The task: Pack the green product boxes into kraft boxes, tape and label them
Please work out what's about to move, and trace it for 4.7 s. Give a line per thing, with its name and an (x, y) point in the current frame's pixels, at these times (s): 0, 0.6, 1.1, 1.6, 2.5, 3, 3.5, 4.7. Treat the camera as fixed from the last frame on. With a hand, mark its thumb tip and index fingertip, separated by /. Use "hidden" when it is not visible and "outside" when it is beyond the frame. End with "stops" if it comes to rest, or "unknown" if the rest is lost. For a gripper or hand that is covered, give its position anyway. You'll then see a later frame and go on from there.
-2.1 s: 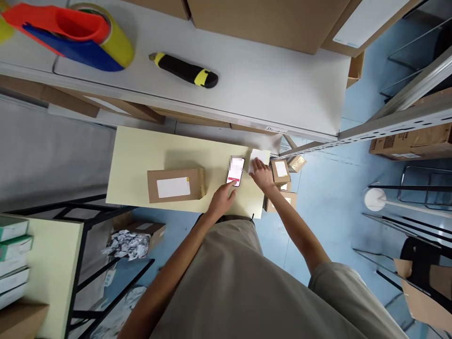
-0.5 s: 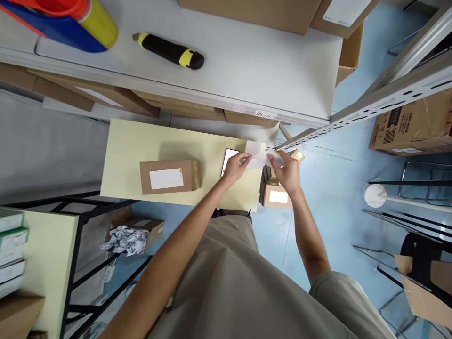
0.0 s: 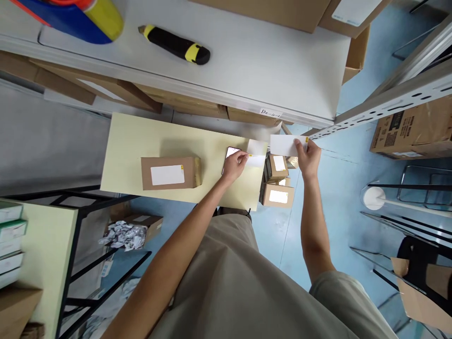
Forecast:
white shipping label with yellow mark: (288, 145) (228, 174) (173, 186) (125, 199) (148, 184) (115, 191) (131, 203) (149, 191)
left hand: (247, 156)/(250, 157) (210, 180)/(214, 183) (140, 210)/(151, 210) (73, 224)/(93, 222) unknown
right hand: (297, 138)/(301, 151) (239, 169)/(242, 178) (164, 182)/(184, 189) (115, 195)/(144, 190) (108, 199)/(125, 203) (99, 210)/(107, 211) (107, 225)/(111, 221) (146, 202)/(157, 203)

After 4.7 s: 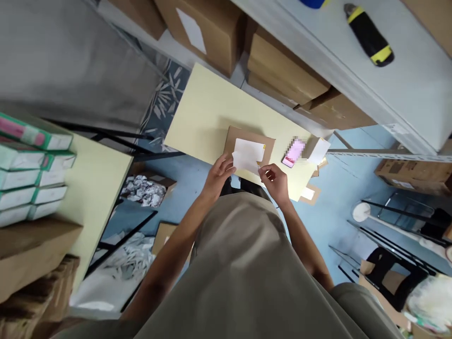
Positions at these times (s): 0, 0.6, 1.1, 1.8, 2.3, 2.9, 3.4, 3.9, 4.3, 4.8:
sealed kraft box with white label: (249, 151) (249, 151) (249, 151) (249, 151) (249, 151) (244, 145) (240, 147) (240, 149) (272, 176) (313, 202)
white shipping label with yellow mark: (247, 160) (235, 177) (252, 155) (248, 150) (248, 149) (245, 149) (241, 149) (242, 151) (277, 169) (312, 188)
left hand: (236, 168)/(230, 153) (228, 172)/(227, 176) (239, 151)/(235, 148) (236, 143)/(233, 143) (236, 143)/(234, 143) (229, 142)/(229, 140) (217, 144)/(218, 137) (229, 152)/(223, 149) (241, 171)/(237, 167) (298, 193)/(288, 189)
right hand: (259, 171)/(260, 173) (249, 181)/(249, 185) (266, 155)/(265, 162) (262, 153)/(259, 156) (262, 152)/(262, 152) (222, 164)/(233, 141) (222, 165)/(222, 140) (242, 173)/(250, 153) (285, 191)/(287, 174) (322, 210)/(319, 201)

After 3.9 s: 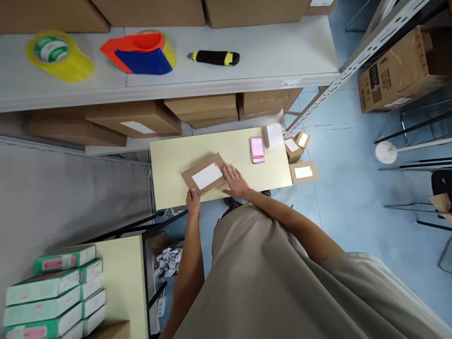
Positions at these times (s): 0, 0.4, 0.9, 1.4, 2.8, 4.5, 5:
sealed kraft box with white label: (206, 175) (239, 178) (292, 175) (327, 162) (306, 173) stops
white shipping label with yellow mark: (207, 175) (244, 170) (287, 164) (327, 158) (306, 173) stops
green product box: hidden hidden hidden hidden hidden (51, 287) (122, 263)
left hand: (200, 183)/(198, 183) (215, 190)/(214, 190) (275, 176)/(267, 178) (315, 164)/(310, 167) (283, 175)/(279, 176) (55, 306)/(59, 300) (130, 271)/(137, 264)
right hand: (221, 191)/(218, 172) (259, 182)/(255, 168) (309, 176)/(305, 170) (344, 162)/(340, 171) (300, 168)/(299, 169) (19, 298)/(17, 299) (101, 264)/(95, 257)

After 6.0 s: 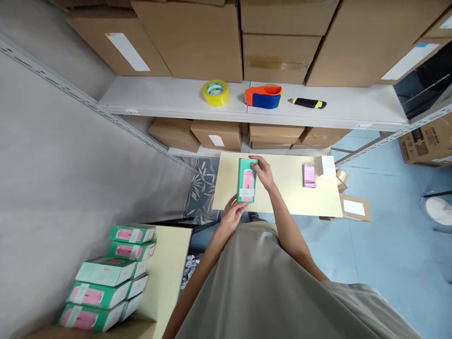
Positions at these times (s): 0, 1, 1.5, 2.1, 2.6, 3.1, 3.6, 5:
green product box: (247, 180) (247, 172) (244, 176) (252, 174) (248, 170) (239, 183) (245, 177) (228, 171)
left hand: (246, 203)/(239, 195) (243, 186)/(235, 184) (234, 191)/(241, 191) (250, 190)/(243, 184) (239, 184)/(243, 184) unknown
right hand: (251, 163)/(250, 160) (249, 155)/(252, 153) (252, 156)/(253, 151) (255, 153)/(252, 154) (261, 149)/(258, 151) (244, 191)/(240, 185) (252, 171)/(249, 162) (226, 160)/(224, 158)

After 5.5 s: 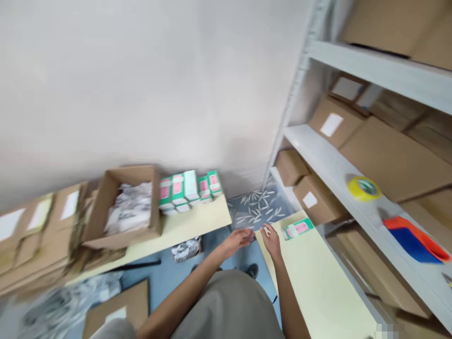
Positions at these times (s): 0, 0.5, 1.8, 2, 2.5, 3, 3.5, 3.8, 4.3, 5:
folding kraft box with old tape strips: (69, 209) (69, 209) (56, 188) (165, 198) (269, 275) (328, 283) (317, 283) (313, 278) (315, 273) (317, 273)
orange and blue tape dispenser: (415, 240) (415, 240) (415, 240) (415, 240) (415, 240) (415, 240) (415, 240) (415, 240) (415, 240) (409, 231)
left hand: (253, 231)/(252, 232) (36, 252)/(48, 249) outside (103, 232)/(119, 230) (256, 258)/(268, 263) (316, 269)/(324, 278) (310, 263)/(317, 251) (309, 267)/(316, 261) (311, 261)/(317, 256) (397, 251)/(408, 249)
right hand: (261, 226)/(261, 224) (123, 241)/(135, 238) (108, 247)/(127, 235) (181, 239)/(194, 229) (310, 287)/(303, 278) (352, 308)/(353, 301) (361, 312)/(350, 301) (337, 307)/(340, 300) (344, 302)/(345, 296) (404, 240)/(414, 232)

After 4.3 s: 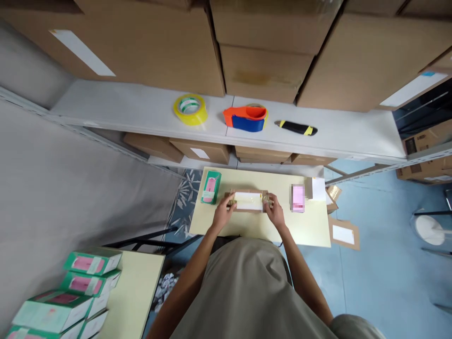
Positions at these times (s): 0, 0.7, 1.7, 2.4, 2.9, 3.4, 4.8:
orange and blue tape dispenser: (246, 118) (245, 119) (247, 216) (252, 217) (260, 199) (259, 200) hidden
left hand: (235, 204)/(235, 194) (240, 151)/(244, 142) (237, 205)/(238, 203) (236, 207)/(235, 208) (224, 196)/(224, 199) (232, 193)/(229, 190) (244, 195)/(243, 186)
right hand: (265, 202)/(266, 195) (247, 130)/(248, 116) (246, 228)/(246, 220) (253, 221)/(254, 221) (254, 202)/(267, 204) (251, 204)/(264, 204) unknown

